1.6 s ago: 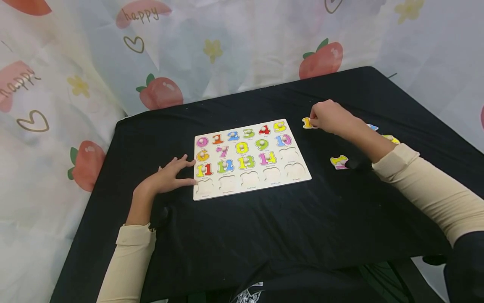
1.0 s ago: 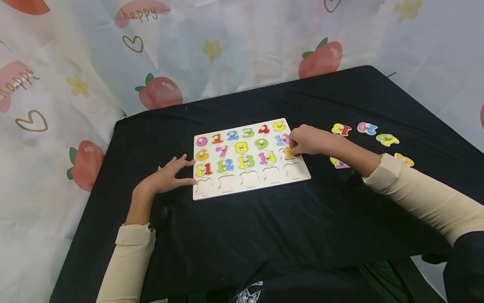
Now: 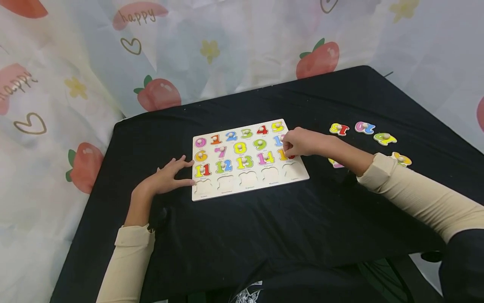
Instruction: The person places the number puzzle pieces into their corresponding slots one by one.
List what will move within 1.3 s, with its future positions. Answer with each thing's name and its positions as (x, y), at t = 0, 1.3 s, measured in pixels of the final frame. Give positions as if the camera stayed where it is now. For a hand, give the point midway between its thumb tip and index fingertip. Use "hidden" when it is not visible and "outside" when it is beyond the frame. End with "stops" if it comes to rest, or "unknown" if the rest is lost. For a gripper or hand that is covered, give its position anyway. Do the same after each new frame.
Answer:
right hand: (294, 156) (355, 112)

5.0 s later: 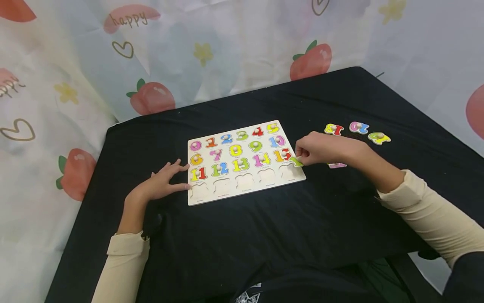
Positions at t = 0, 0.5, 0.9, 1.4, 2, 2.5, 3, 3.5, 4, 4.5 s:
green and orange number 16 piece: (298, 161) (271, 175) (257, 181) (238, 186) (222, 192) (205, 191) (199, 192) stops
right hand: (308, 161) (282, 177) (269, 181) (249, 184) (231, 192) (213, 190) (206, 192) (205, 191) (226, 168) (260, 137)

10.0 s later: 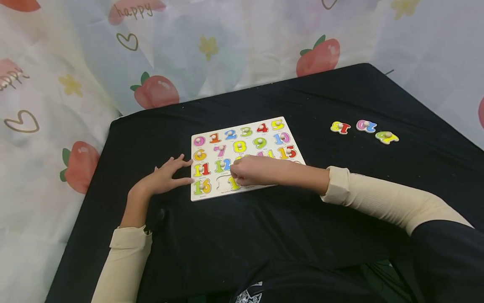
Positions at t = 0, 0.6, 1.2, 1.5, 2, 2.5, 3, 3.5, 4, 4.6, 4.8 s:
yellow and pink number 17 piece: (235, 183) (226, 182) stops
red and yellow number 18 piece: (340, 128) (340, 128) (340, 128) (340, 128) (340, 128) (340, 128) (340, 128) (339, 128) (339, 129) (333, 132) (329, 134)
right hand: (245, 182) (235, 184) (233, 185) (235, 182) (267, 162) (308, 145) (335, 133) (347, 125) (347, 130) (344, 134) (340, 135)

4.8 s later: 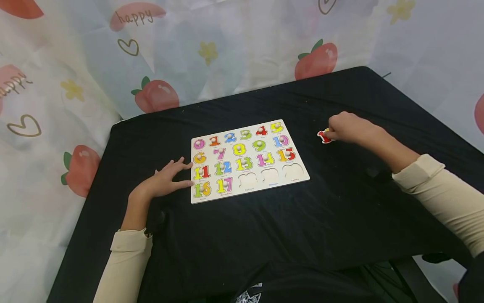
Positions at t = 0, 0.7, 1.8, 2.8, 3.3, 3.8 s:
red and yellow number 18 piece: (327, 136) (311, 146) (268, 176) (248, 180) stops
right hand: (338, 137) (321, 147) (279, 176) (257, 183) stops

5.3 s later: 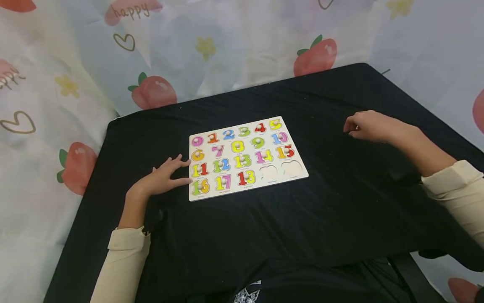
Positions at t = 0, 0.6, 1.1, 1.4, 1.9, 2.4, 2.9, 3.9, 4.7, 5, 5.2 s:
yellow and green number 19 piece: hidden (382, 136) (373, 137) (358, 141) (333, 147) (317, 154) (290, 169) (268, 173) stops
right hand: (355, 134) (392, 133) (383, 138) (367, 142) (343, 147) (326, 155) (301, 170) (278, 176) (286, 167) (328, 135) (360, 121)

